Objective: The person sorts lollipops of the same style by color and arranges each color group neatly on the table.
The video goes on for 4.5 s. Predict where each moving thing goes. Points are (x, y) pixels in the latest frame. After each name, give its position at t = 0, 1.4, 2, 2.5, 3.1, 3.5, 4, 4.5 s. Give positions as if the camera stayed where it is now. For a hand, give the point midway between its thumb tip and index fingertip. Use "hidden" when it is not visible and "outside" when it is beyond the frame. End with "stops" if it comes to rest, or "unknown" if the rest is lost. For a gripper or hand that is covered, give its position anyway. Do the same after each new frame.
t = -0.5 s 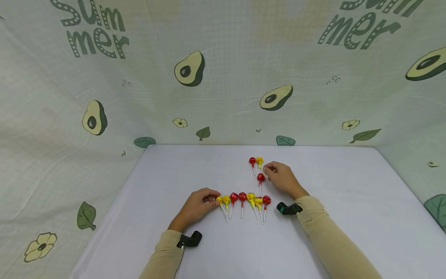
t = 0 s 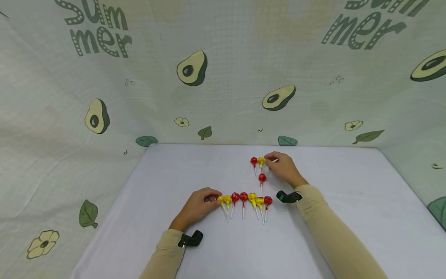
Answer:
red lollipop: (254, 164) (253, 163) (254, 163) (256, 158) (264, 163) (266, 165) (270, 171) (273, 174)
right hand: (267, 160) (256, 159) (255, 160) (258, 154) (267, 158) (269, 160) (274, 168) (275, 171)

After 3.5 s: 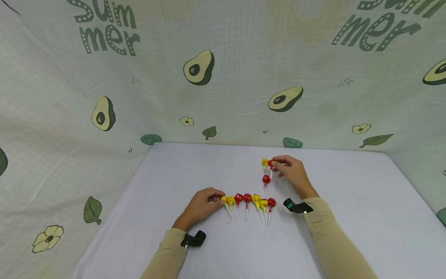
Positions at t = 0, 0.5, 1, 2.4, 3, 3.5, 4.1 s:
red lollipop: (271, 167) (275, 173) (278, 176) (276, 184) stops
right hand: (274, 162) (279, 169) (280, 172) (279, 180) stops

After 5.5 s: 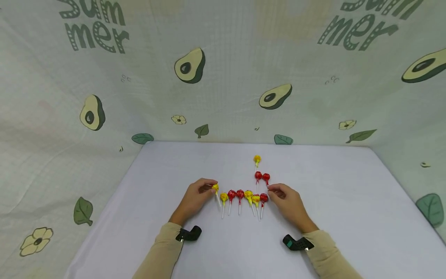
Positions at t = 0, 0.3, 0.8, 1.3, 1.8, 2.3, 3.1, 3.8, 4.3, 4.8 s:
yellow lollipop: (216, 191) (219, 186) (224, 180) (234, 172) (239, 169) (243, 165) (246, 163) (249, 162) stops
left hand: (216, 189) (219, 183) (225, 176) (235, 169) (240, 165) (245, 162) (248, 159) (251, 158) stops
right hand: (271, 193) (269, 194) (267, 198) stops

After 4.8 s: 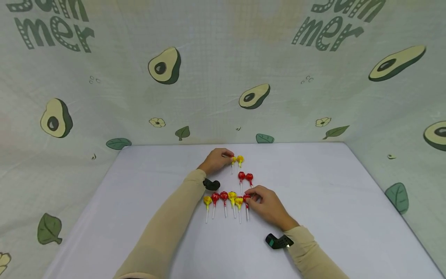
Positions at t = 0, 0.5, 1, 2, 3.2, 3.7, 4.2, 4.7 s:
red lollipop: (247, 202) (247, 202) (246, 201) (248, 200) (252, 193) (254, 192) (258, 189) (260, 187)
left hand: (234, 159) (235, 159) (235, 159) (234, 156) (213, 185) (207, 196) (208, 199) (208, 201)
right hand: (247, 200) (247, 201) (247, 200) (249, 198) (254, 191) (257, 189) (261, 183) (262, 183)

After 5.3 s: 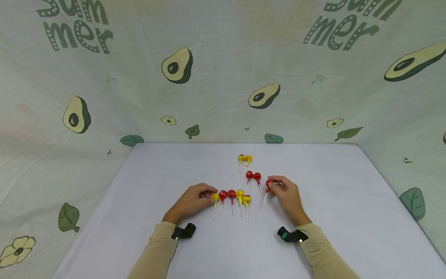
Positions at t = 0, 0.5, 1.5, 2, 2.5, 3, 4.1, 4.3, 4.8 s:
red lollipop: (268, 187) (270, 186) (269, 184) (268, 180) stops
right hand: (271, 183) (273, 182) (272, 180) (270, 176) (268, 174) (267, 176) (268, 176) stops

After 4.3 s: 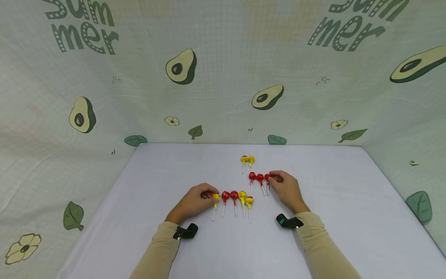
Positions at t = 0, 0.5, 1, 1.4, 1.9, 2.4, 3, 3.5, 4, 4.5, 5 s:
yellow lollipop: (216, 201) (215, 196) (214, 193) (213, 185) (219, 180) (220, 177) (224, 174) (227, 172) (230, 170) (232, 168) (234, 165)
left hand: (218, 199) (216, 194) (215, 190) (214, 182) (220, 176) (222, 172) (225, 170) (228, 168) (232, 165) (234, 164) (237, 162)
right hand: (272, 177) (274, 177) (276, 178) (273, 185) (261, 193) (255, 197) (253, 200) stops

